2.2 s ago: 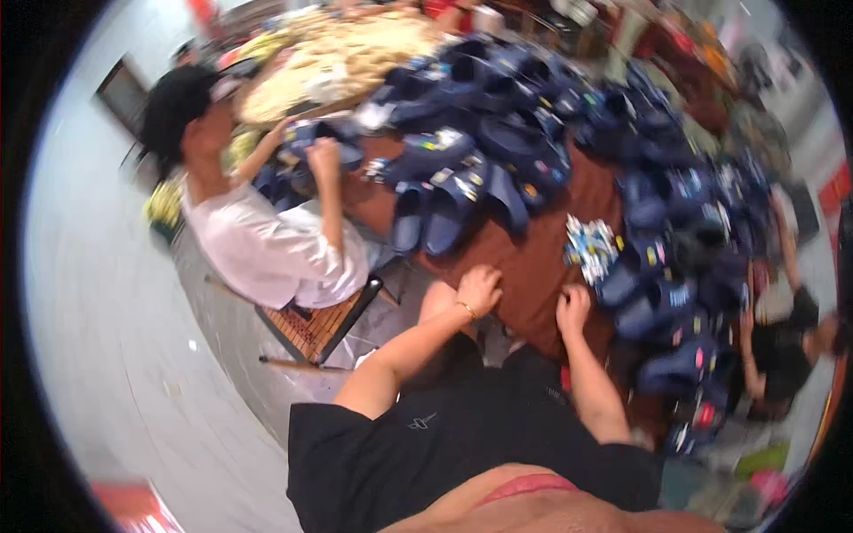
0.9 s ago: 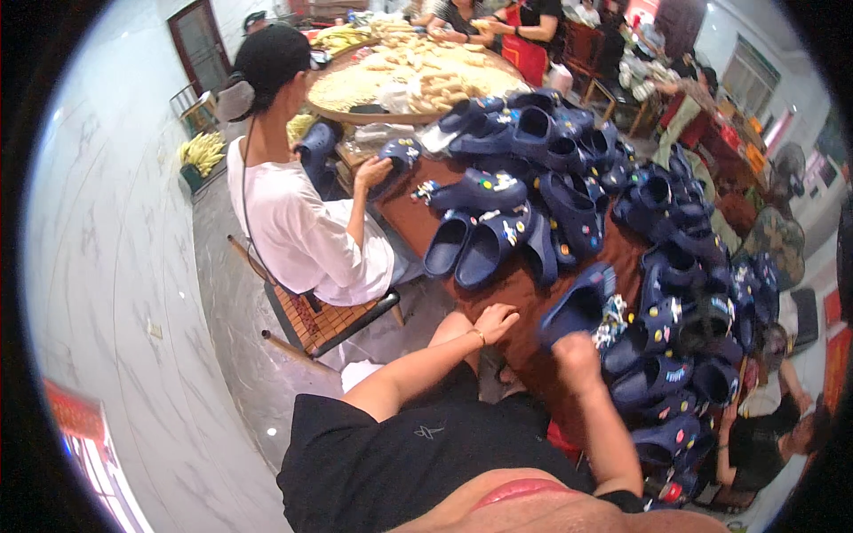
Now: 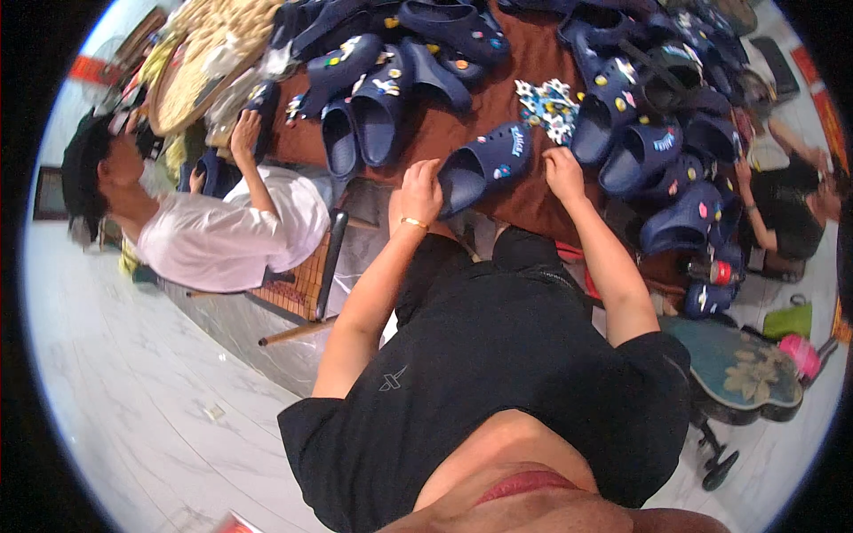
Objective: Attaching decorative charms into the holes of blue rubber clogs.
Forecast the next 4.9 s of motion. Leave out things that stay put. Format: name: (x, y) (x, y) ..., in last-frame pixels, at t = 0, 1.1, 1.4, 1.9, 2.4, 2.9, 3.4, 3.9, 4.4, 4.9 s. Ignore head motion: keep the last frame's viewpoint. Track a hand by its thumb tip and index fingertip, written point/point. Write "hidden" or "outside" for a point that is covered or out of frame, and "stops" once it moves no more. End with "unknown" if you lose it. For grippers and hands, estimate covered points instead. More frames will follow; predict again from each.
navy clog with lettering charm: (482, 167) (483, 174) (485, 173) (484, 174) (477, 168) (380, 39) (409, 31) (428, 63) (428, 63) (439, 78)
navy clog with yellow charms: (604, 109) (604, 109) (604, 109) (604, 109) (604, 109) (604, 109) (604, 109) (600, 111) (553, 126) (501, 178)
left hand: (435, 180)/(437, 160) (478, 199)/(481, 185) (481, 197)/(485, 185) (480, 203)/(484, 190) (486, 200)/(485, 189) (396, 89)/(396, 72) (382, 81)/(367, 44) (378, 87)/(371, 57) (390, 101)/(384, 70) (399, 106)/(396, 100)
right hand: (551, 160)/(549, 157) (510, 140)/(507, 139) (508, 142)/(510, 136) (506, 158)/(500, 139) (533, 137)/(535, 126) (545, 194)/(545, 186) (548, 172)/(551, 165) (609, 114)/(625, 107) (588, 129)/(587, 104) (517, 179)/(524, 152)

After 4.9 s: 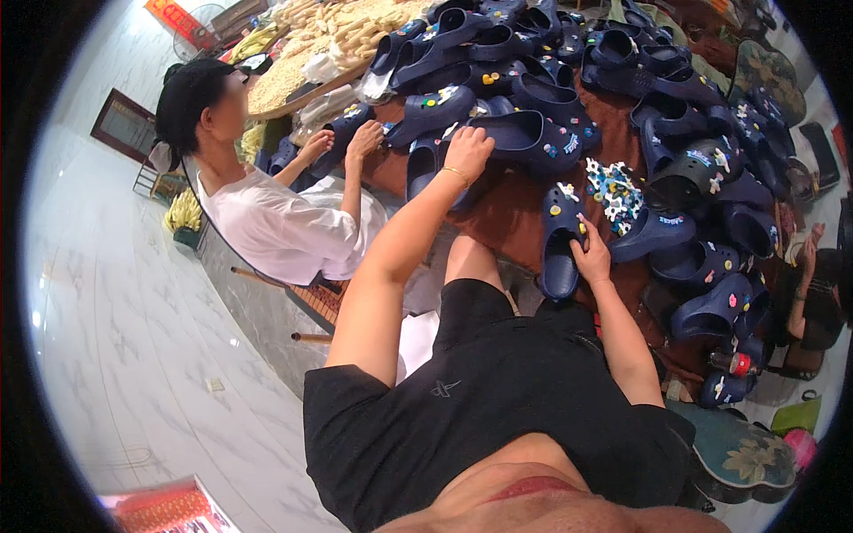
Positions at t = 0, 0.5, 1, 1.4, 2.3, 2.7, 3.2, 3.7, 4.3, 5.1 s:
navy clog with lettering charm: (530, 137) (492, 63) (474, 79) stops
navy clog with round charms: (693, 263) (693, 263) (693, 263) (693, 263) (693, 263) (693, 263) (693, 263) (693, 263) (739, 214) (725, 228)
left hand: (485, 154)/(485, 148) (457, 95)/(450, 80) (462, 118)/(459, 89) (515, 174)/(518, 148) (534, 249)/(525, 223) (536, 257)/(530, 225) (531, 258)/(525, 227) (534, 259)/(528, 227) (532, 259)/(527, 227) (528, 237)/(542, 210)
right hand: (574, 244)/(586, 220) (574, 249)/(589, 230) (578, 249)/(589, 232) (581, 247)/(592, 229) (616, 238)/(631, 221) (662, 212)/(701, 205) (716, 181)/(722, 188) (653, 242)/(681, 226) (754, 225)/(763, 217) (652, 222)/(654, 213)

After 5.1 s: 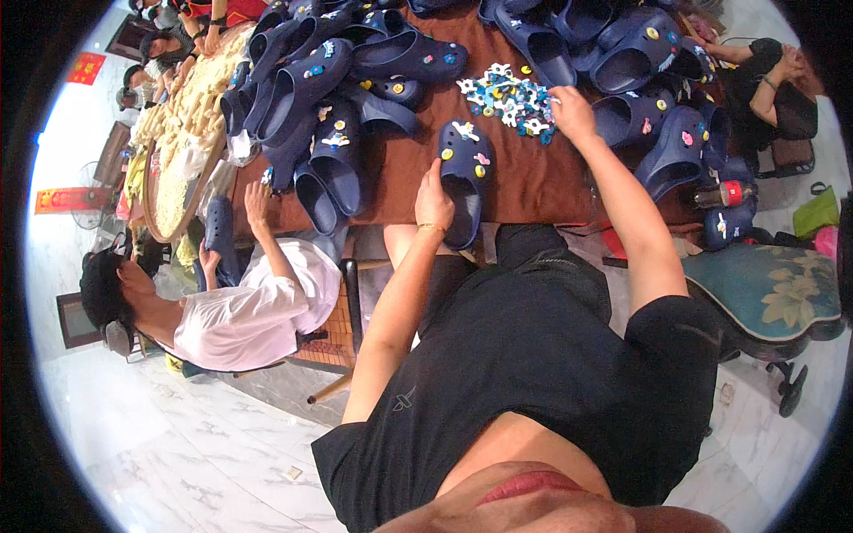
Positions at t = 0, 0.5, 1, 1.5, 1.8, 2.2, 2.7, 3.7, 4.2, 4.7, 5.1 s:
navy clog with yellow charms: (462, 180) (458, 172) (463, 168) (462, 169) (463, 169) (467, 169) (465, 170) (465, 167) (464, 162) (307, 67) (379, 40)
small blue charm: hidden hidden (496, 140) (457, 125) hidden hidden hidden hidden hidden hidden hidden
left hand: (441, 192)/(437, 160) (456, 206)/(464, 188) (471, 199)/(470, 200) (475, 195)/(473, 200) (477, 196)/(474, 199) (478, 197)/(476, 199) (477, 196)/(475, 199) (478, 194)/(476, 193) (475, 202)/(466, 197) (346, 90)/(331, 73) (448, 179)/(443, 160)
right hand: (555, 102)/(552, 93) (534, 106)/(534, 104) (501, 142)/(501, 136) (461, 144)/(458, 141) (462, 146)/(457, 143) (456, 139)/(456, 137) (465, 145)/(461, 144) (474, 148)/(459, 141) (535, 158)/(526, 150) (534, 169)/(528, 160) (536, 172)/(529, 164)

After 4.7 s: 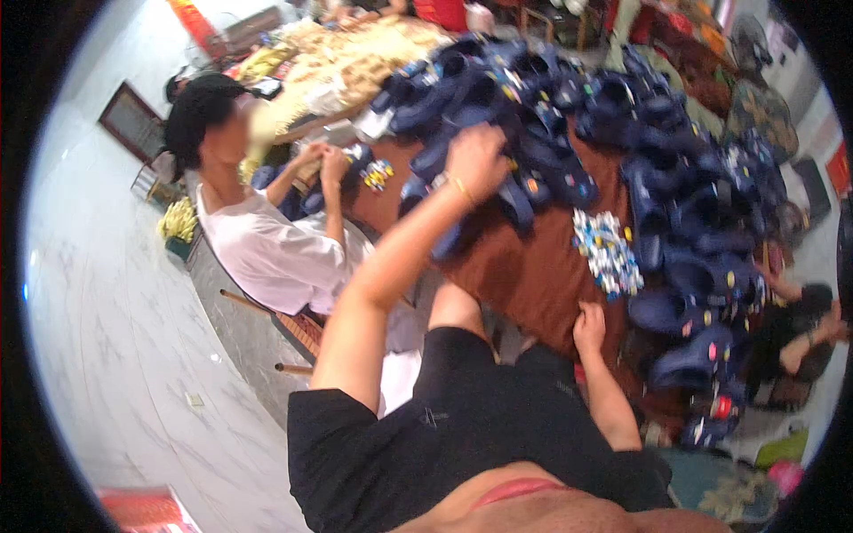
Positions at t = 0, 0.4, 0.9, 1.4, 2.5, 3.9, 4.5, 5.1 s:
navy clog with yellow charms: (473, 113) (545, 137) stops
navy clog with lettering and rocket charms: hidden hidden hidden hidden (609, 175) (531, 266) stops
small blue charm: hidden hidden hidden hidden hidden (571, 276) (554, 276) hidden
left hand: (502, 162)/(501, 140) (518, 283)/(524, 265) (515, 286)/(518, 271) (519, 289)/(517, 276) (519, 285)/(516, 269) (529, 296)/(526, 291) (529, 299)/(526, 295) (526, 327)/(525, 305)
right hand: (585, 316)/(584, 306) (584, 319)/(583, 310) (585, 313)/(583, 305) (614, 211)/(612, 205) (613, 236)/(611, 232) (572, 277)/(572, 276) (551, 278)/(557, 288) (578, 296)/(571, 301)

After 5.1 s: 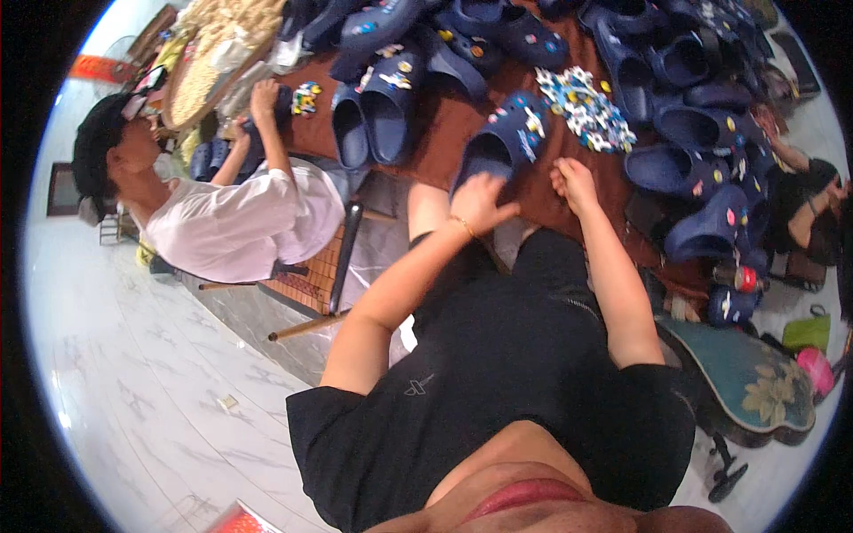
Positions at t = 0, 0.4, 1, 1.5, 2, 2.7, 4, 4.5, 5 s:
navy clog with lettering and rocket charms: (504, 144) (473, 80) (426, 6) stops
navy clog with white charms: (629, 77) (629, 77) (629, 77) (620, 55) (607, 59) (507, 167) (498, 155) stops
left hand: (510, 207)/(502, 182) (460, 150)/(459, 130) (497, 153)/(494, 131) (497, 168)/(491, 151) (498, 171)/(491, 153) (477, 153)/(491, 132) (493, 162)/(490, 160) (507, 160)/(497, 156) (502, 164)/(498, 161)
right hand: (560, 161)/(553, 168) (552, 163)/(547, 166) (548, 161)/(543, 166) (609, 83)/(622, 80) (612, 78)/(614, 83) (588, 149)/(589, 144) (532, 164)/(532, 166) (526, 158)/(536, 168) (533, 164)/(538, 160)

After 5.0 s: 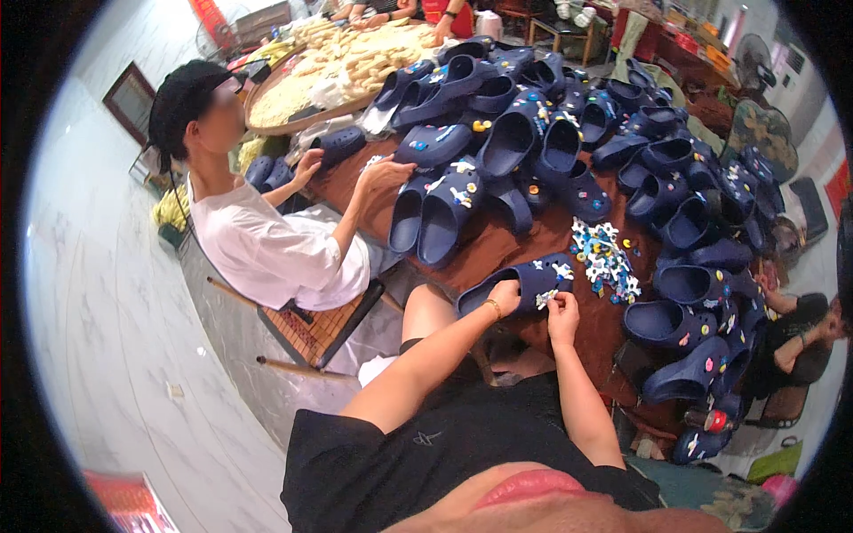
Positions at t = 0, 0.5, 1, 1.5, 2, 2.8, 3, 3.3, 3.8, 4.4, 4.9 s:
white figure charm: (545, 300) (550, 300) (551, 301) (550, 302) (553, 300) (551, 300) (551, 301) (553, 300) (547, 298) (546, 302) (571, 293)
right hand: (551, 301)/(557, 299) (554, 302)/(559, 301) (555, 303)/(560, 304) (554, 304)/(559, 304) (557, 303)/(562, 303) (557, 302)/(562, 304) (556, 303)/(560, 305) (555, 302)/(559, 303) (550, 300)/(556, 301) (545, 312)/(553, 300) (573, 297)/(574, 293)

